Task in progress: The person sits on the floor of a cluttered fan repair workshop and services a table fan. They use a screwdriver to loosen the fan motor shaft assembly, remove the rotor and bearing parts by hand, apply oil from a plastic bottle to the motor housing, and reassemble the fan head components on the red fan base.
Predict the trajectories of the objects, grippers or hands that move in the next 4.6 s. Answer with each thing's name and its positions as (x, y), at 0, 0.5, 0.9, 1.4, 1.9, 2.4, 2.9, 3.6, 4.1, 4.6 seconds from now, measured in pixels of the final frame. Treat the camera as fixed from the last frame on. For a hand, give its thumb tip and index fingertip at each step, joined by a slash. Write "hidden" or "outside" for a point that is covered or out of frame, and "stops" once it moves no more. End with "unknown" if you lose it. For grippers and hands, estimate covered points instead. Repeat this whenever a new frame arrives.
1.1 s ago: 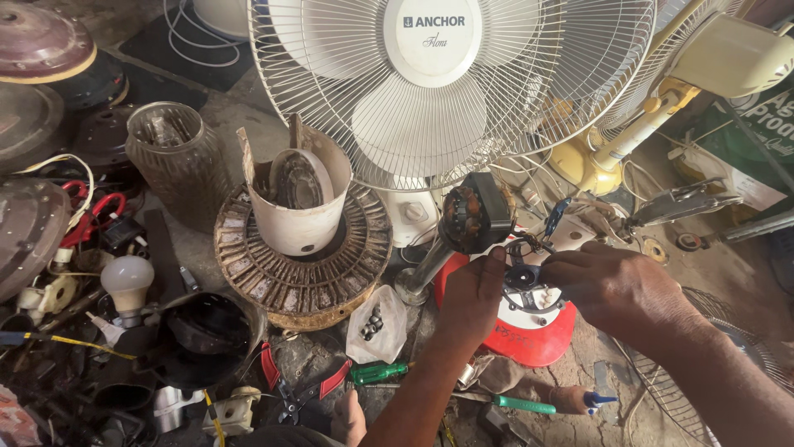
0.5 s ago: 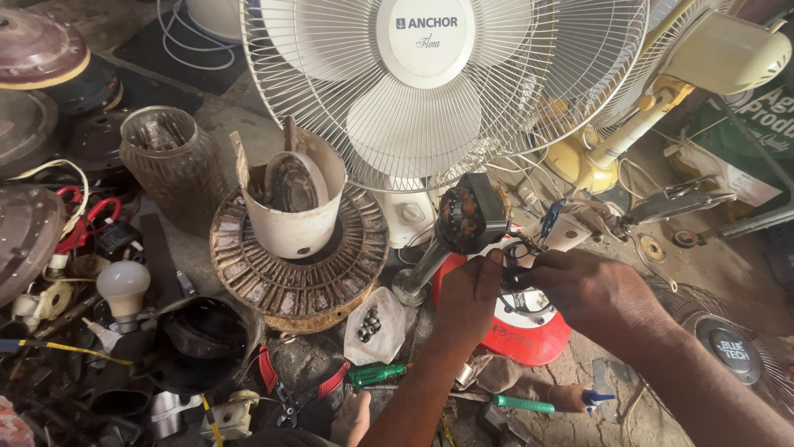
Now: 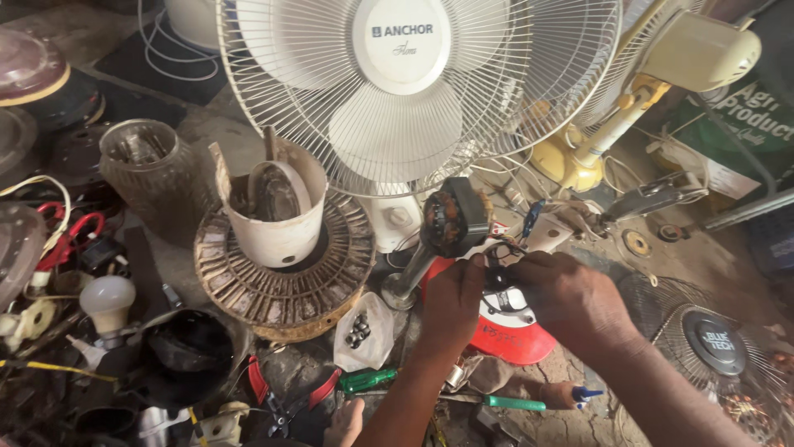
left hand: (478, 258)/(484, 277) (478, 259)/(489, 272) (497, 272)/(493, 272) (500, 277)/(504, 278) (492, 275)/(490, 266) (495, 271)/(490, 261) (497, 280)/(498, 262) (507, 274)/(495, 256) (489, 272)/(490, 252) (495, 277)/(500, 256)
right hand: (523, 297)/(511, 277) (521, 272)/(515, 266) (513, 271)/(513, 259) (509, 290)/(487, 281) (529, 289)/(511, 288) (509, 281)/(497, 285) (516, 286)/(506, 289) (555, 372)/(533, 366) (558, 301)/(552, 286) (520, 270)/(528, 262)

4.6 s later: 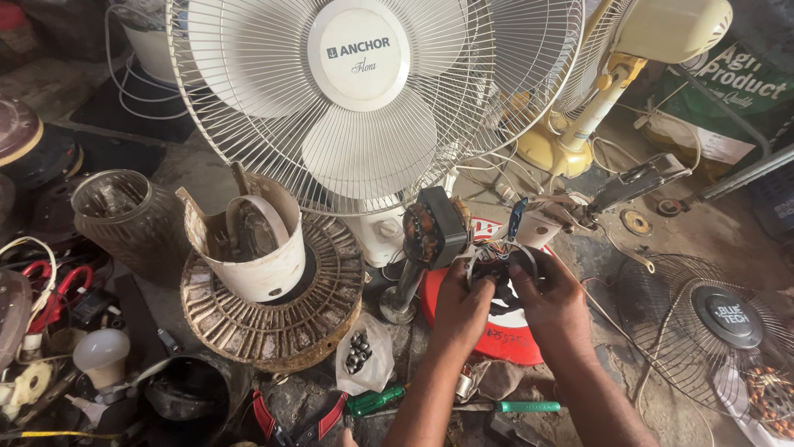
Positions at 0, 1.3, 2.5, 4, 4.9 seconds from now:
right hand: (515, 270)/(523, 259) (558, 301)/(549, 285) (514, 280)/(516, 263) (513, 275)/(510, 258) (514, 280)/(533, 266)

